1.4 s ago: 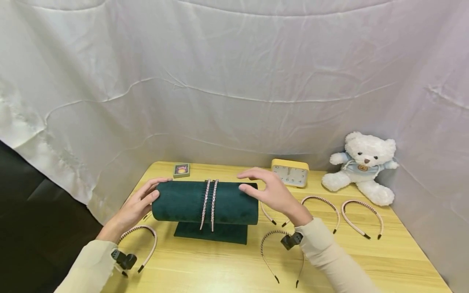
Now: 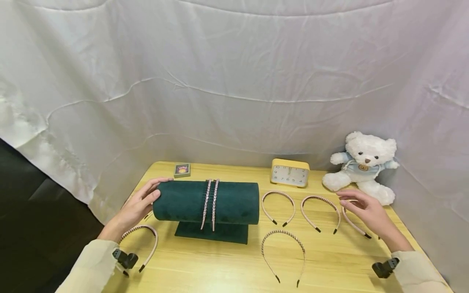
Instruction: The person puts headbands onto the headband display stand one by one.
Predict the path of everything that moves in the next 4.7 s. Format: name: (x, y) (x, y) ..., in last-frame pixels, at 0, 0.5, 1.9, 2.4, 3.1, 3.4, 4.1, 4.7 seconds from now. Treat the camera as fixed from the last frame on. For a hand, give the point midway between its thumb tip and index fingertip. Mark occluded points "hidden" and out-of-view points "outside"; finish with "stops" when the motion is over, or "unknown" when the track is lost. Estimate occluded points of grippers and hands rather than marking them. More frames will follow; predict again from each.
pink toothed headband: (363, 217) (363, 217) (366, 226) (366, 226) (367, 231) (368, 233) (369, 235) (376, 237)
right hand: (341, 198) (352, 215) (365, 222) (375, 214) (375, 220) (374, 224) (377, 225) (386, 229)

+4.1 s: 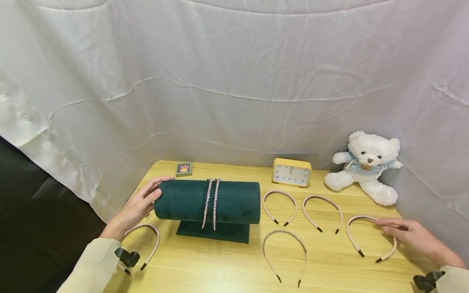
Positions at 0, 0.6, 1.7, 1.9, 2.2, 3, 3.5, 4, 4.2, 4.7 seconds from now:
pink toothed headband: (372, 236) (378, 238) (385, 243) (385, 244) (385, 242) (381, 233) (375, 223) (365, 213) (360, 208) (346, 203)
right hand: (380, 225) (388, 229) (395, 230) (393, 232) (394, 231) (401, 226) (393, 213) (383, 206) (376, 202) (358, 195)

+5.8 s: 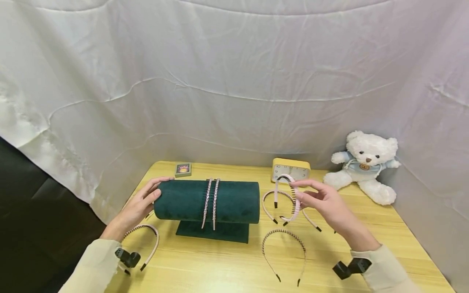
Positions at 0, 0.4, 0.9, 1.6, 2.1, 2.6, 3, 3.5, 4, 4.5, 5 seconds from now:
pink toothed headband: (288, 199) (273, 199) (261, 200) (258, 202) (257, 202) (247, 203) (240, 203) (239, 203) (231, 203) (225, 203) (220, 202)
right hand: (295, 190) (278, 192) (261, 190) (257, 191) (258, 195) (249, 194) (241, 194) (242, 193) (234, 194) (229, 195) (223, 195)

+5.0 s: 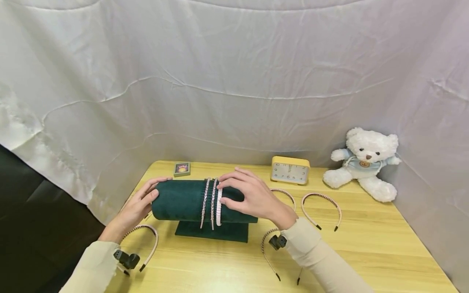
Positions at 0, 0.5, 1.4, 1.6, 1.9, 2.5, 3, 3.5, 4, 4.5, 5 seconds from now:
pink toothed headband: (322, 211) (322, 211) (322, 211) (322, 211) (322, 211) (322, 211) (322, 211) (322, 211) (330, 217) (332, 221) (334, 222)
right hand: (221, 195) (224, 194) (276, 184) (295, 182) (316, 184) (329, 194) (331, 201) (334, 204) (345, 213) stops

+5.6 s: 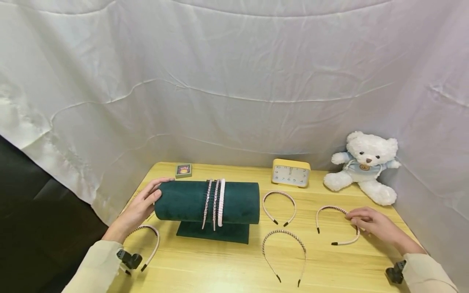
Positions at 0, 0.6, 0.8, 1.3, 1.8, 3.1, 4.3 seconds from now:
pink toothed headband: (339, 225) (339, 225) (341, 225) (343, 228) (342, 228) (340, 221) (316, 199)
right hand: (351, 218) (350, 218) (351, 216) (354, 216) (355, 220) (357, 212) (325, 191)

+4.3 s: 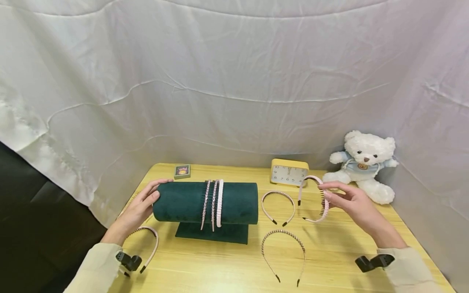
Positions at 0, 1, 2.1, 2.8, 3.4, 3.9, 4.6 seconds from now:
pink toothed headband: (314, 199) (273, 200) (255, 204) (254, 204) (241, 205) (233, 205) (226, 205)
right hand: (323, 191) (279, 192) (255, 195) (256, 196) (244, 196) (235, 196) (229, 198)

